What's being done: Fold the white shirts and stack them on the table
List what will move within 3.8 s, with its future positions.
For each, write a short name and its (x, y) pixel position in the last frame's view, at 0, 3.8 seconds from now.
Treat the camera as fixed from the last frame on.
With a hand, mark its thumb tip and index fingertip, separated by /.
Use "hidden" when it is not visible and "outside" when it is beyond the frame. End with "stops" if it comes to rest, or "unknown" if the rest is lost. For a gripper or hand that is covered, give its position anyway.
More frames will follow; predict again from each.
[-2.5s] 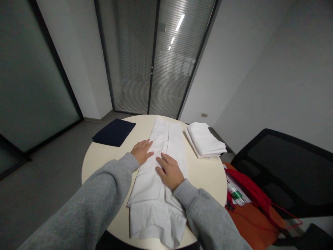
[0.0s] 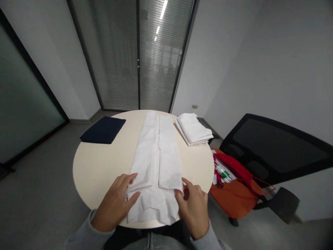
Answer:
left hand: (137, 191)/(138, 176) (164, 136)/(163, 131)
right hand: (180, 190)/(181, 179) (189, 196)/(178, 189)

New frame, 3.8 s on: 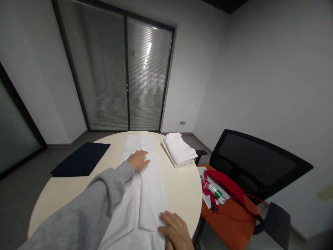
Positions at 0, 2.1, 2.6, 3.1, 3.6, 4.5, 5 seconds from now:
white shirt: (139, 189) (146, 178) (138, 188) (136, 192) (137, 196) (136, 193) (136, 191)
left hand: (149, 159)/(148, 153) (145, 138)/(143, 141) (125, 197)/(129, 178) (123, 239)/(131, 205) outside (113, 236)/(118, 221) (106, 245)/(109, 219)
right hand: (172, 235)/(159, 228) (128, 223)/(127, 222) (136, 217)/(129, 211) (120, 249)/(124, 209) outside (162, 234)/(158, 220) outside/(133, 246)

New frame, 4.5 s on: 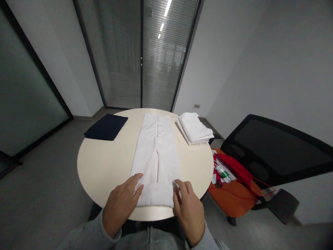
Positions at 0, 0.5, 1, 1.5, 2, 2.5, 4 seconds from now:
white shirt: (156, 158) (157, 157) (156, 160) (156, 168) (157, 160) stops
left hand: (139, 184)/(141, 176) (136, 188)/(135, 173) (134, 212)/(139, 193) (130, 212)/(135, 217) (135, 190)/(136, 188) (149, 205)/(155, 194) (158, 196)/(162, 175)
right hand: (179, 190)/(175, 181) (160, 212)/(156, 193) (173, 203)/(180, 181) (179, 217)/(174, 212) (173, 190)/(177, 197) (159, 213)/(155, 196) (165, 172)/(161, 158)

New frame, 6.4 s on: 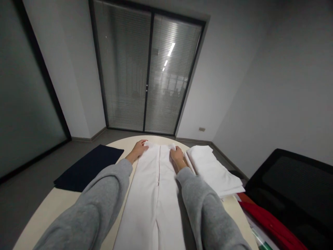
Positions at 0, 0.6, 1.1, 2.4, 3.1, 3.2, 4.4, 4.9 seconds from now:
white shirt: (155, 198) outside outside outside outside outside outside outside
right hand: (173, 150)/(173, 149) (190, 170)/(189, 168) outside outside outside outside outside outside

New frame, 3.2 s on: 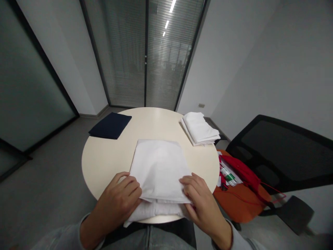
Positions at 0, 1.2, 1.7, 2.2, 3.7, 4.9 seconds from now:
white shirt: (159, 178) (154, 167) (156, 170) (156, 173) (157, 184) (156, 151)
left hand: (140, 192)/(139, 196) (154, 189)/(158, 186) (156, 200)/(161, 197) (147, 204)/(154, 200) (154, 147)/(154, 139) (150, 142)/(152, 137)
right hand: (190, 199)/(184, 197) (172, 192)/(166, 187) (171, 203)/(166, 200) (172, 207)/(167, 202) (163, 141)/(161, 140) (165, 134)/(164, 134)

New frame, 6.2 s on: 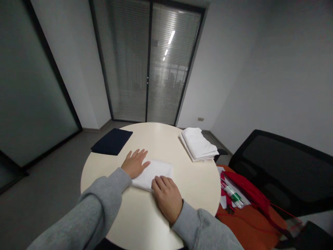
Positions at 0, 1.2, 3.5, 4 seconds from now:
white shirt: (152, 175) (149, 180) (198, 128) (197, 138)
left hand: (149, 161)/(148, 152) (130, 152)/(133, 151) (134, 157)/(134, 158) (134, 158)/(134, 158)
right hand: (154, 192)/(152, 184) (162, 174)/(163, 167) (207, 129)/(208, 126) (204, 132)/(208, 127)

